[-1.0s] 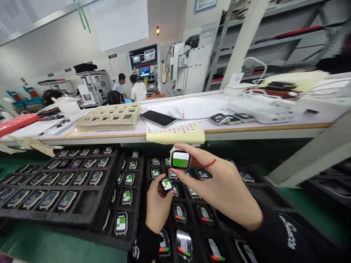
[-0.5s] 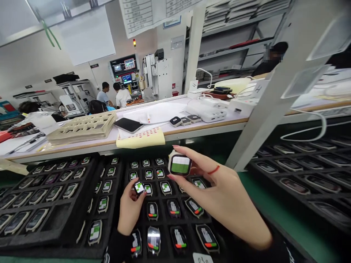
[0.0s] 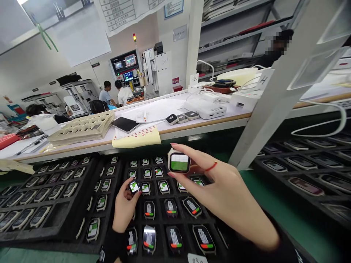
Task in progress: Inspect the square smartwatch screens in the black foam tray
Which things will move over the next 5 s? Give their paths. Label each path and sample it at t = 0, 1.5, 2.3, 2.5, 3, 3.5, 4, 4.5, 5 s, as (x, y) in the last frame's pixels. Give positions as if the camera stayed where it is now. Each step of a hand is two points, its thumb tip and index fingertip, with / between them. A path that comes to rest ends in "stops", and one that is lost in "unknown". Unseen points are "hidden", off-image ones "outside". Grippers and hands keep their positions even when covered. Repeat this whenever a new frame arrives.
square smartwatch with silver case: (179, 162) (182, 156) (197, 144) (198, 144) (188, 147) (174, 154) (177, 155) (177, 154) (172, 156)
right hand: (177, 169)/(171, 145) (180, 164)/(174, 141) (192, 153)/(190, 131) (192, 152)/(191, 130) (181, 156)/(181, 134) (171, 161)/(168, 142) (174, 156)/(168, 142) (179, 148)/(170, 141) (176, 148)/(167, 145)

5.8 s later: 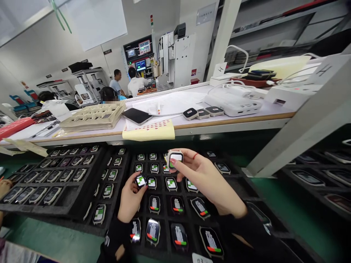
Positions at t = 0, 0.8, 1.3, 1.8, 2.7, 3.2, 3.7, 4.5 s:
square smartwatch with silver case: (175, 160) (176, 159) (180, 161) (179, 159) (179, 156) (185, 154) (195, 151) (195, 153)
right hand: (170, 157)/(168, 154) (176, 152)/(170, 154) (173, 154)/(173, 157) (176, 152)/(173, 153) (187, 146)/(176, 150) (190, 143)/(180, 147) (201, 139)/(189, 143) (200, 141)/(188, 145)

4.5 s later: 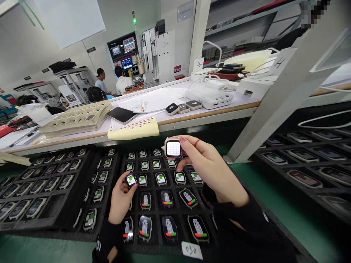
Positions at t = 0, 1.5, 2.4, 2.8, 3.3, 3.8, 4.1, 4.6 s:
square smartwatch with silver case: (173, 148) (172, 146) (172, 144) (173, 147) (171, 149) (192, 137) (198, 136) (198, 135)
right hand: (176, 136)/(168, 141) (167, 150)/(167, 141) (167, 150)/(169, 138) (177, 136)/(167, 139) (175, 137)/(166, 141) (201, 128)/(186, 129) (206, 126)/(191, 126) (206, 125)/(191, 127)

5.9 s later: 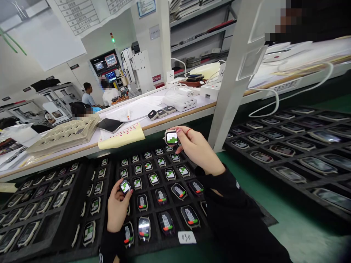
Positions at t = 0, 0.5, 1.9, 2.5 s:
square smartwatch with silver case: (172, 137) (175, 136) (149, 157) (150, 157)
right hand: (176, 129)/(166, 131) (180, 127)/(170, 129) (150, 147)/(145, 152) (150, 149)/(146, 151)

